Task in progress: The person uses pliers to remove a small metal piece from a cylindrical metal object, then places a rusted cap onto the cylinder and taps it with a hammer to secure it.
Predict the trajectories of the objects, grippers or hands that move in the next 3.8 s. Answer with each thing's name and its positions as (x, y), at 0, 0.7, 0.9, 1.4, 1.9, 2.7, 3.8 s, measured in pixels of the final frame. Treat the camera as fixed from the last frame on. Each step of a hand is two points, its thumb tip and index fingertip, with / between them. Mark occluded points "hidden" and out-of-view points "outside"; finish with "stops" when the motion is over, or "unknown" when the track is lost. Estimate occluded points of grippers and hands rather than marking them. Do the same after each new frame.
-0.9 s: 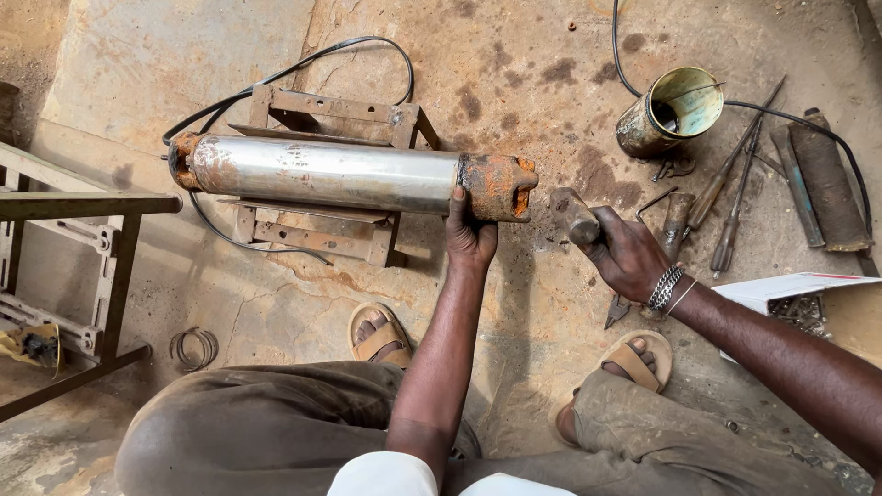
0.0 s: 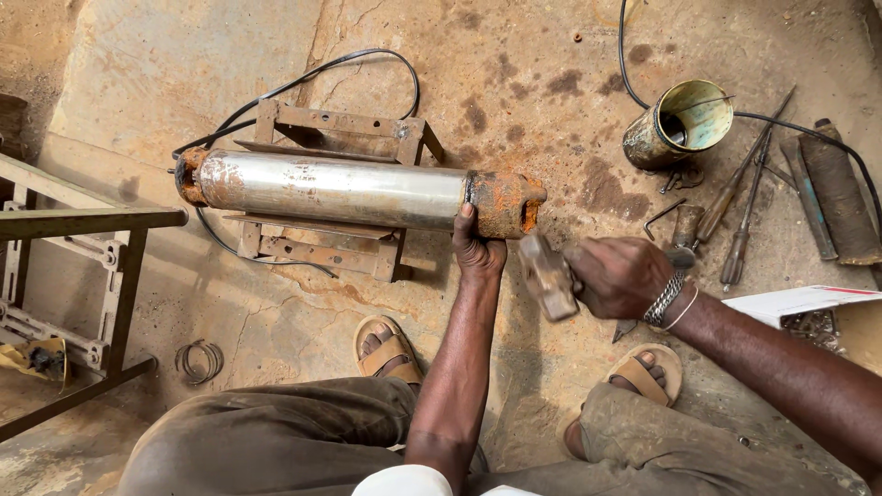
short-handled hammer: (553, 277) (583, 301) (550, 241) (557, 222) (596, 235) (585, 262) (559, 194)
left hand: (467, 209)/(472, 186) (468, 216)/(478, 191) (468, 213)/(477, 189) (470, 213)/(480, 194) (465, 227)/(461, 199) (469, 220)/(481, 196) (471, 211)/(479, 193)
right hand: (574, 257)/(570, 240) (569, 253)/(576, 242) (573, 245)/(576, 225) (577, 239)/(580, 223) (606, 255)/(615, 237) (573, 266)/(582, 228) (579, 218)/(588, 200)

